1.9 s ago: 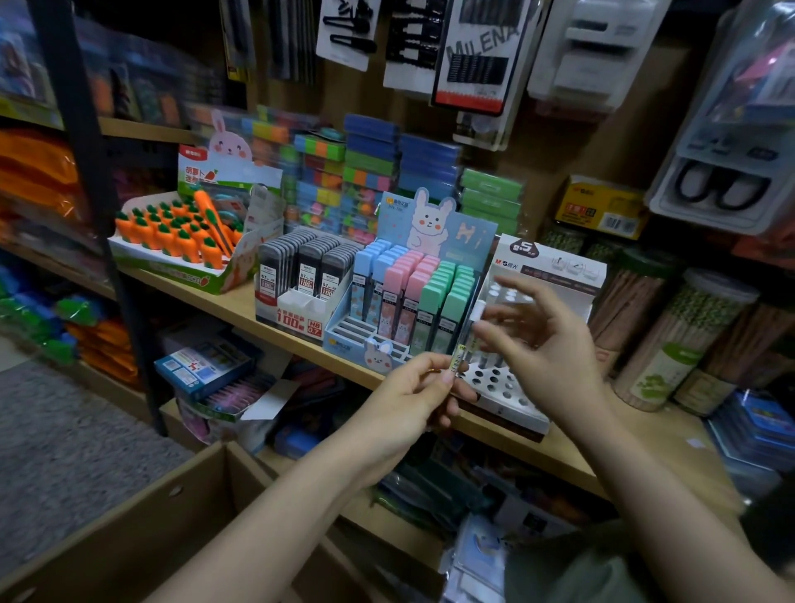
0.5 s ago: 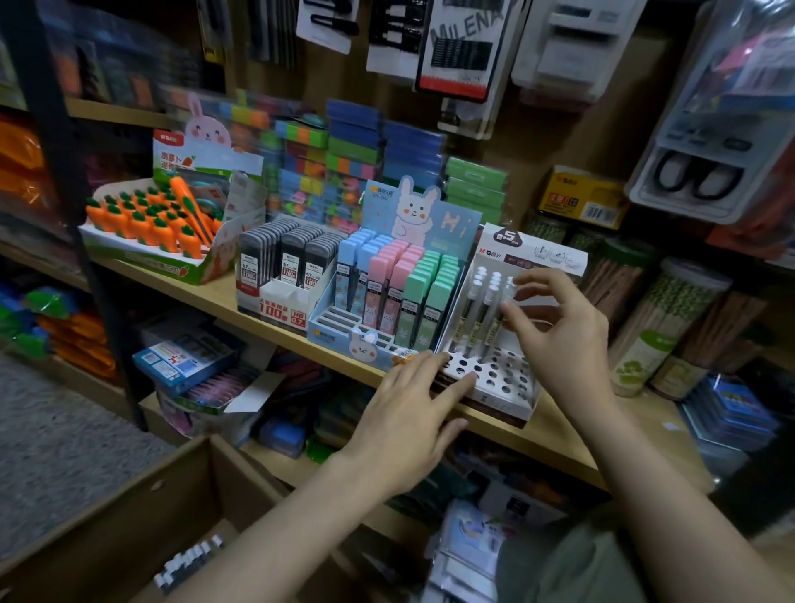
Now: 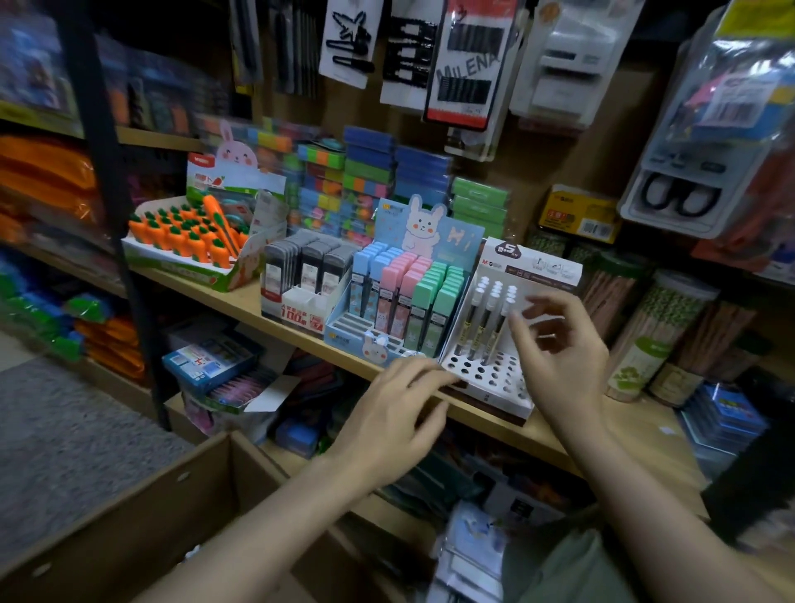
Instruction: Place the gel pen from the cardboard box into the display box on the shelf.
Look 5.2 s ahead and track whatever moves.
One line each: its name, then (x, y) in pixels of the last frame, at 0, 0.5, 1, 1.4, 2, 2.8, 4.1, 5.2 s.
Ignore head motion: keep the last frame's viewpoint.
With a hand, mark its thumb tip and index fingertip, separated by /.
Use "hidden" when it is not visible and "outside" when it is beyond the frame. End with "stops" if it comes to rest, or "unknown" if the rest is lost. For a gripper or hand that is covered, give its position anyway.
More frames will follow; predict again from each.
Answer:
bunch of white-capped gel pens: (206, 563) (206, 563) (209, 562) (220, 553) (224, 560) (270, 389) (420, 357) (404, 369)
white-capped gel pen: hidden hidden hidden hidden hidden (300, 399) (511, 301) (503, 303)
white-capped gel pen: hidden hidden hidden hidden hidden hidden (444, 360) (426, 371)
left hand: (448, 399)/(456, 373) (152, 589)/(153, 594) (217, 584)/(185, 588) (222, 573)/(209, 578) (214, 580)/(219, 576) (309, 366)/(311, 380) (443, 339)/(456, 339) (426, 350)/(436, 348)
right hand: (510, 312)/(520, 300) (263, 543)/(265, 532) (241, 570)/(247, 538) (241, 568)/(251, 557) (251, 567)/(251, 563) (306, 401)/(291, 409) (533, 308)/(533, 306) (525, 293)/(531, 272)

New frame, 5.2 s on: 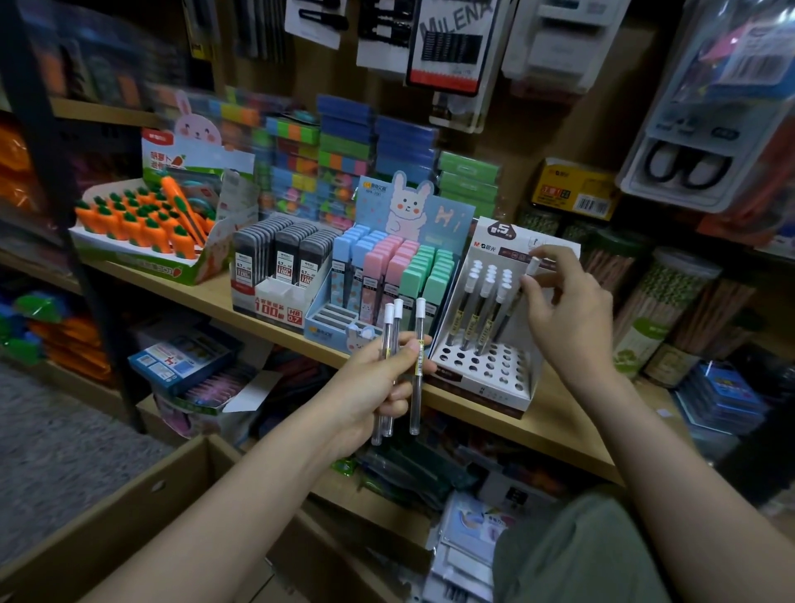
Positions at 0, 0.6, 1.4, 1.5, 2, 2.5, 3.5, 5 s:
bunch of white-capped gel pens: (394, 367) (399, 370) (404, 370) (405, 370) (414, 370) (414, 367) (427, 376) (427, 352)
white-capped gel pen: (417, 366) (424, 370) (439, 363) (444, 357) (530, 302) (524, 301) hidden hidden
white-capped gel pen: hidden hidden hidden hidden hidden hidden (456, 315) (510, 313)
left hand: (417, 344)/(428, 341) (430, 366)/(441, 351) (441, 363)/(449, 354) (442, 363)/(451, 353) (432, 370)/(448, 353) (429, 374)/(446, 351) (450, 373)/(468, 356) (428, 364)/(447, 344)
right hand: (522, 278)/(528, 255) (526, 290)/(538, 249) (451, 328)/(452, 286) (448, 332)/(447, 299) (546, 284)/(556, 256) (539, 279)/(543, 255) (458, 319)/(463, 270) (517, 299)/(519, 279)

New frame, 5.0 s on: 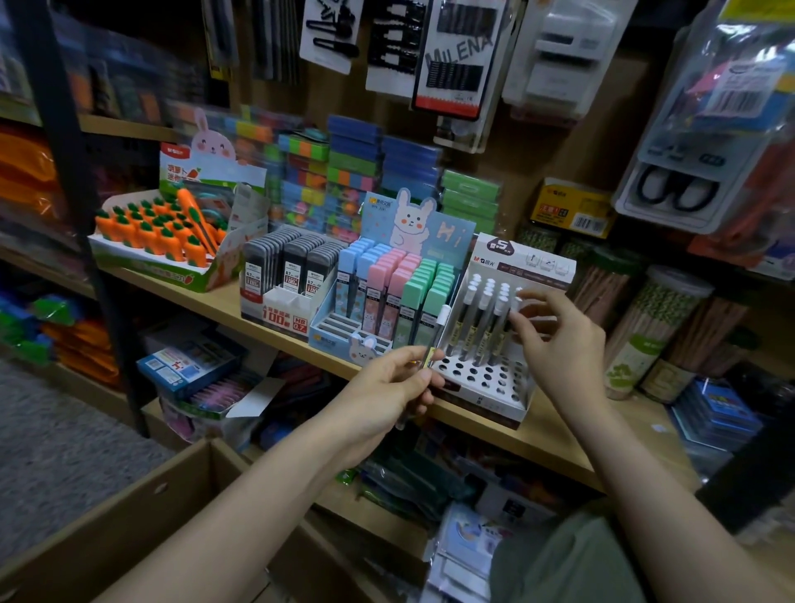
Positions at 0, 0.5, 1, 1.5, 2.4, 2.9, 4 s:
bunch of white-capped gel pens: (426, 362) (462, 348) (529, 334) (520, 336) hidden hidden hidden
bunch of white-capped gel pens: hidden hidden hidden hidden hidden (198, 595) (213, 569)
left hand: (427, 373)/(445, 354) (447, 366)/(464, 350) (456, 419)/(467, 369) (448, 419)/(465, 371) (418, 425)/(431, 403) outside (205, 583)/(204, 576)
right hand: (514, 312)/(516, 293) (476, 323)/(483, 300) (551, 301)/(565, 285) (538, 305)/(550, 287) (462, 332)/(469, 321) (245, 582)/(246, 571) (213, 581)/(215, 580)

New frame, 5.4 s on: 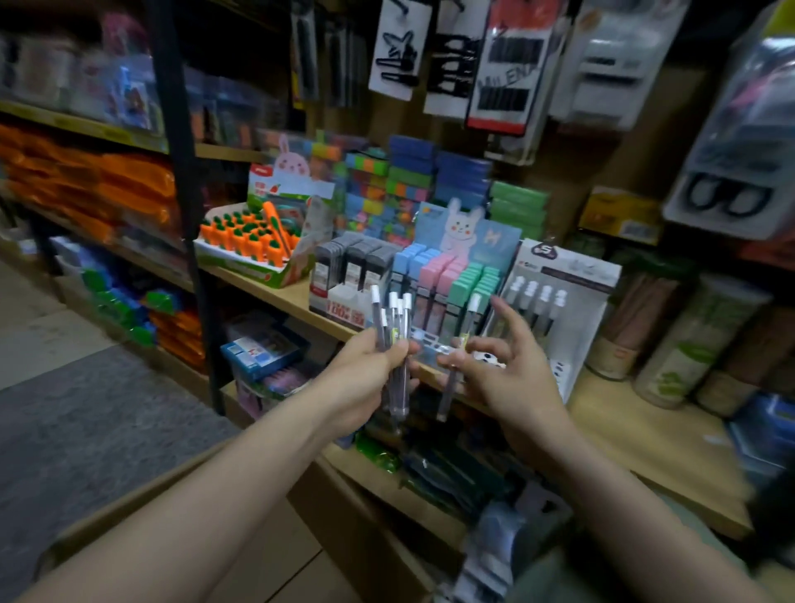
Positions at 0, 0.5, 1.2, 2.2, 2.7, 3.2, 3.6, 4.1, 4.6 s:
bunch of white-capped gel pens: (395, 352) (471, 385) (468, 376) (458, 365) (454, 375) (438, 357) (381, 318) (430, 344) (450, 352)
white-capped gel pen: (458, 357) (587, 314) (565, 316) (566, 309) (574, 308) (554, 325) (554, 325) (554, 325) hidden
white-capped gel pen: hidden hidden hidden hidden hidden hidden (423, 417) (462, 340) (492, 341)
left hand: (404, 340)/(412, 346) (492, 363)/(497, 353) (489, 363)/(493, 340) (478, 347)/(480, 318) (477, 357)/(480, 329) (449, 333)/(456, 331) (385, 299)/(392, 304) (468, 352)/(455, 341) (481, 346)/(475, 352)
right hand: (452, 351)/(483, 295) (585, 311)/(621, 262) (580, 295)/(586, 272) (576, 289)/(578, 290) (575, 293)/(576, 295) (456, 407)/(461, 369) (444, 473)/(434, 446) (448, 405)/(459, 383) (497, 316)/(500, 283)

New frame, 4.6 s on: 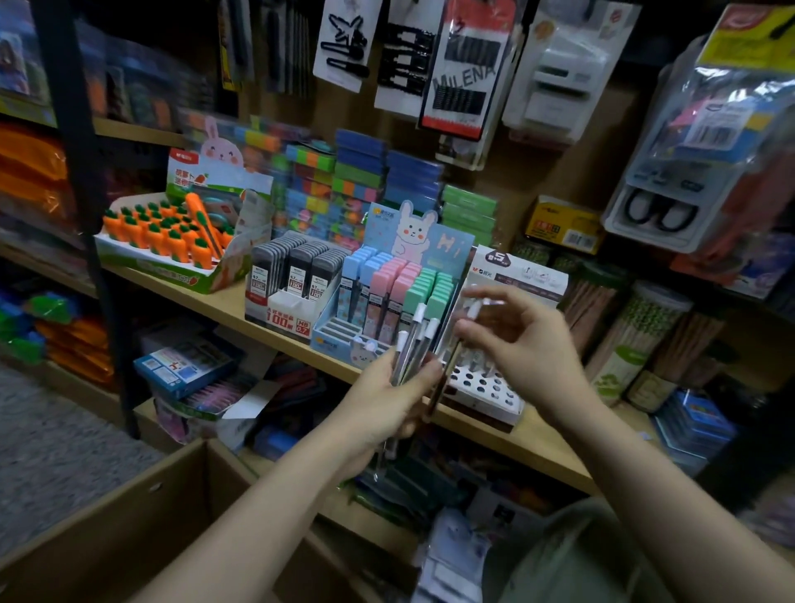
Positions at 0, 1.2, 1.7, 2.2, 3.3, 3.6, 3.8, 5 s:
bunch of white-capped gel pens: (407, 367) (411, 391) (414, 388) (408, 377) (404, 382) (409, 384) (413, 392) (400, 400)
white-capped gel pen: (453, 356) (513, 338) hidden hidden hidden hidden hidden hidden
white-capped gel pen: hidden hidden (435, 369) (495, 352) (512, 343) (512, 343) hidden hidden
white-capped gel pen: hidden hidden hidden hidden (424, 357) (434, 356) (445, 366) (514, 344)
left hand: (441, 361)/(433, 365) (428, 369)/(436, 375) (437, 364)/(456, 358) (428, 368)/(442, 372) (422, 382)/(436, 368) (431, 380)/(448, 384) (439, 387)/(462, 392) (415, 400)/(430, 385)
right hand: (457, 328)/(461, 294) (530, 317)/(533, 300) (439, 343)/(438, 320) (516, 324)/(513, 291) (523, 324)/(522, 302) (516, 333)/(523, 301) (454, 345)/(456, 316) (526, 326)/(526, 302)

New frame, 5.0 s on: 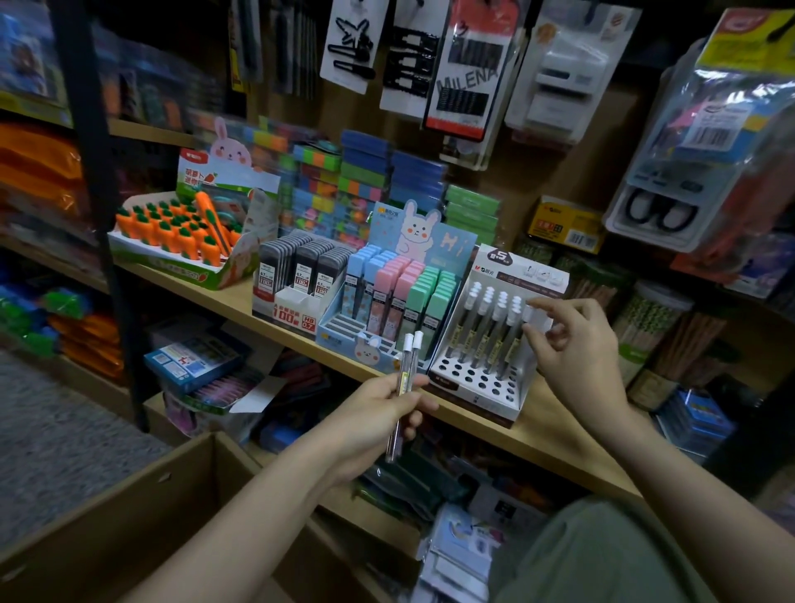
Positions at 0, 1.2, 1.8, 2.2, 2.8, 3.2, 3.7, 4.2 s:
bunch of white-capped gel pens: (402, 394) (413, 372) (473, 351) (455, 360) (460, 359) (466, 375) (545, 332) (558, 329)
white-capped gel pen: hidden (565, 338) (543, 333) (542, 330) (530, 338) hidden hidden hidden
left hand: (417, 394)/(432, 379) (423, 376)/(431, 363) (471, 357)/(478, 348) (457, 368)/(467, 364) (461, 373)/(468, 362) (473, 391)/(488, 370) (500, 380)/(502, 359) (480, 407)/(489, 381)
right hand: (526, 323)/(527, 299) (571, 314)/(591, 288) (544, 311)/(559, 299) (547, 298)/(557, 296) (547, 307)/(548, 299) (496, 334)/(493, 307) (564, 301)/(568, 278) (573, 295)/(576, 279)

